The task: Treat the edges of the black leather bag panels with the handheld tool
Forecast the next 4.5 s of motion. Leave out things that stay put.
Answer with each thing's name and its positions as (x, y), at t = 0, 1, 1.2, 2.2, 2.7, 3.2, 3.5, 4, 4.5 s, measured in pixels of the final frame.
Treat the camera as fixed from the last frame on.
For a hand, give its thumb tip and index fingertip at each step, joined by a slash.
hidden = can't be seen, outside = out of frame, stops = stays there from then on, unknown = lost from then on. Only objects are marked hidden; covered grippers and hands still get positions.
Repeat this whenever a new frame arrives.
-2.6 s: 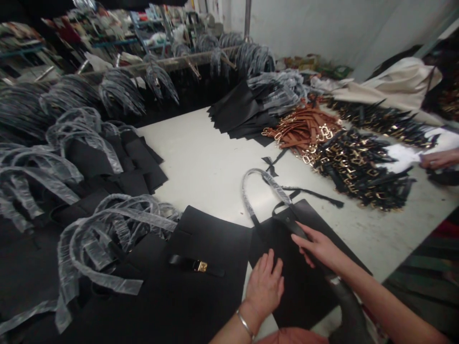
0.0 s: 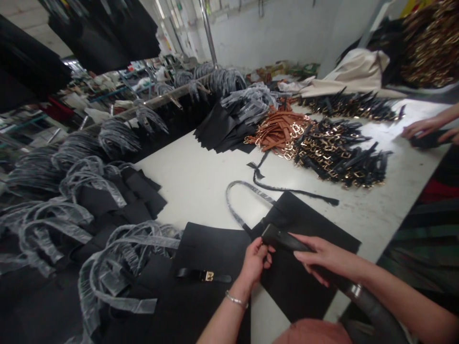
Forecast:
black handheld nozzle tool with hose: (298, 248) (301, 251) (297, 243) (257, 295) (264, 304) (264, 304) (264, 304) (262, 301) (302, 264)
left hand: (271, 245)/(272, 248) (271, 249)/(273, 245) (274, 253)/(275, 248) (277, 248)/(281, 249) (272, 252)/(280, 254) (271, 248)/(277, 261) (273, 250)/(279, 262) (273, 253)/(277, 256) (276, 250)/(274, 247)
right hand: (297, 257)/(284, 238) (293, 257)/(287, 238) (293, 249)/(288, 232) (267, 317)/(253, 276) (278, 247)/(275, 248) (278, 249)/(274, 250) (281, 230)/(278, 232) outside/(268, 298) (312, 279)/(302, 255)

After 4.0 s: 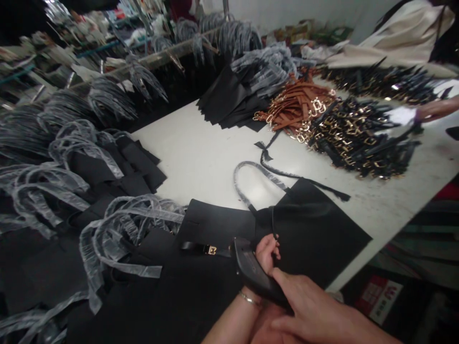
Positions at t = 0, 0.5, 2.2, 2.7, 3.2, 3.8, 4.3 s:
black handheld nozzle tool with hose: (262, 280) (306, 250) outside (353, 254) (318, 211) (298, 222) hidden
black leather bag panel with plastic-wrapped handle: (312, 239) (312, 240) hidden (315, 251) (305, 245) stops
right hand: (281, 319)/(267, 277) (317, 266)/(305, 240) outside (360, 260)/(348, 240) (314, 211)/(313, 201) (299, 225)/(293, 216) unknown

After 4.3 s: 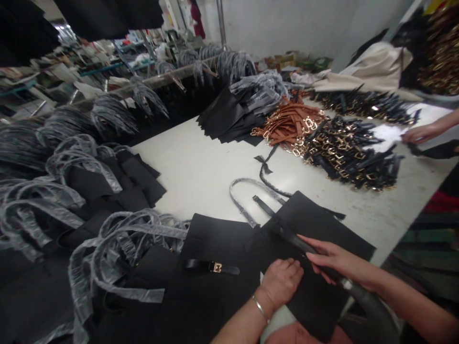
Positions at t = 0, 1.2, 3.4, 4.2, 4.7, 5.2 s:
black handheld nozzle tool with hose: hidden (320, 226) outside hidden hidden hidden
black leather bag panel with plastic-wrapped handle: (312, 260) (312, 260) (312, 260) (312, 260) (265, 279) (201, 304)

